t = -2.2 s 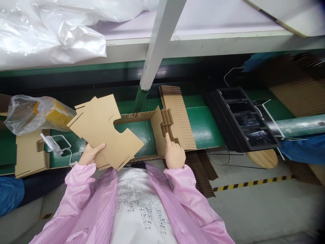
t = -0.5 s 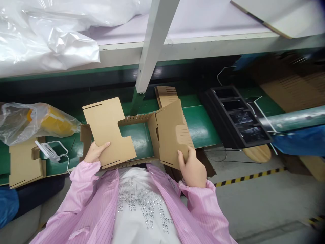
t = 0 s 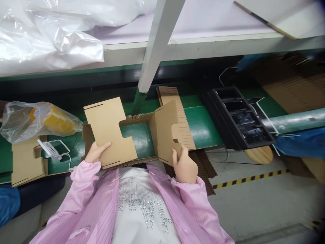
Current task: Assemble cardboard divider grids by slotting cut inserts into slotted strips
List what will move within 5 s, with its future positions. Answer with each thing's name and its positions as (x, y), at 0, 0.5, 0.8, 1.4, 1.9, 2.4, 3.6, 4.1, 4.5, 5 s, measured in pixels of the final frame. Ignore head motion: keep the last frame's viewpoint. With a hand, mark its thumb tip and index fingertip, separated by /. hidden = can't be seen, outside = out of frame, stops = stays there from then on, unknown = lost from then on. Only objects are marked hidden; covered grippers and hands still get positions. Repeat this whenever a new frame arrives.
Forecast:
notched cardboard insert: (167, 133) (164, 133) (161, 133) (156, 134) (152, 135) (151, 130) hidden hidden hidden hidden
notched cardboard insert: (109, 133) (108, 134) (111, 135) (113, 138) (114, 138) (124, 136) (164, 132) (163, 133) (160, 133) (158, 132)
left hand: (110, 143)/(109, 137) (110, 145)/(109, 138) (112, 147)/(111, 140) (113, 149)/(112, 142) (115, 148)/(113, 140) (124, 146)/(124, 141) (143, 165)/(149, 162) (143, 165)/(148, 162) unknown
right hand: (173, 151)/(181, 147) (172, 153)/(179, 148) (169, 151)/(175, 146) (164, 149)/(165, 138) (161, 149)/(160, 139) (146, 153)/(147, 141) (175, 159)/(180, 146) (173, 158)/(178, 145) (168, 158)/(173, 146) (167, 157)/(170, 145)

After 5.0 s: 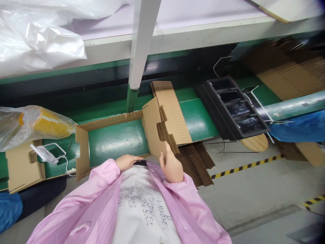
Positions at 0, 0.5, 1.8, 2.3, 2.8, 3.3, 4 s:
notched cardboard insert: (153, 129) (151, 130) (147, 130) (145, 130) (145, 130) (145, 130) hidden
right hand: (162, 154)/(165, 141) (161, 152)/(162, 141) (155, 151)/(155, 140) (153, 147)/(151, 138) (154, 137)/(157, 126) (151, 135)/(152, 127) (195, 144)/(190, 137)

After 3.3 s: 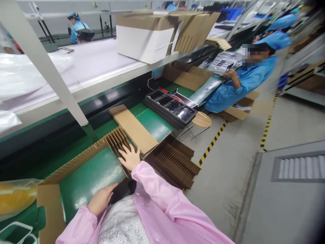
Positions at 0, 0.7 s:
left hand: (112, 192)/(120, 184) (146, 163)/(145, 152)
right hand: (119, 158)/(118, 150) (156, 149)/(151, 145)

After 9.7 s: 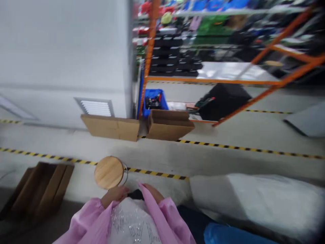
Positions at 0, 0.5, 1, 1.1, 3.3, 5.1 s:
left hand: (126, 196)/(129, 194) (112, 211)/(112, 213) (96, 237)/(98, 231) outside outside outside

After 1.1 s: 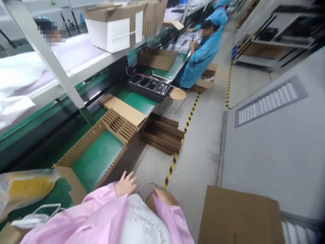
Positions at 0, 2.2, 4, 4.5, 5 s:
glossy black sheet with red tape: hidden (165, 64) (164, 64) (142, 84) (149, 88)
glossy black sheet with red tape: hidden (147, 60) (147, 60) (156, 75) (168, 68)
left hand: (134, 190)/(137, 189) (125, 108)/(120, 109) (159, 71)/(157, 72) (137, 83)/(138, 86) (141, 88)/(142, 89)

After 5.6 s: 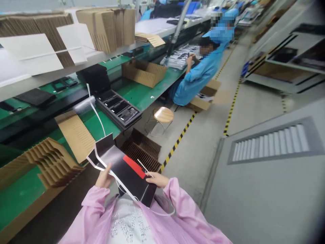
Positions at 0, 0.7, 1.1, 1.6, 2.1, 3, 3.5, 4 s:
glossy black sheet with red tape: (122, 173) (149, 181) (150, 215) (113, 234) (115, 196) (77, 155) outside outside
glossy black sheet with red tape: (129, 173) (157, 173) (147, 199) (109, 210) (116, 183) (88, 148) outside outside
left hand: (112, 163)/(114, 163) (152, 193)/(147, 185) (148, 224)/(143, 214) (144, 240)/(142, 238) (124, 225)/(122, 219) (109, 190)/(110, 186) (84, 189)/(86, 185) (9, 240)/(26, 224)
right hand: (144, 180)/(142, 174) (171, 185)/(167, 165) (162, 216)/(159, 202) (129, 231)/(132, 218) (131, 210)/(128, 197) (89, 155)/(89, 150) outside outside

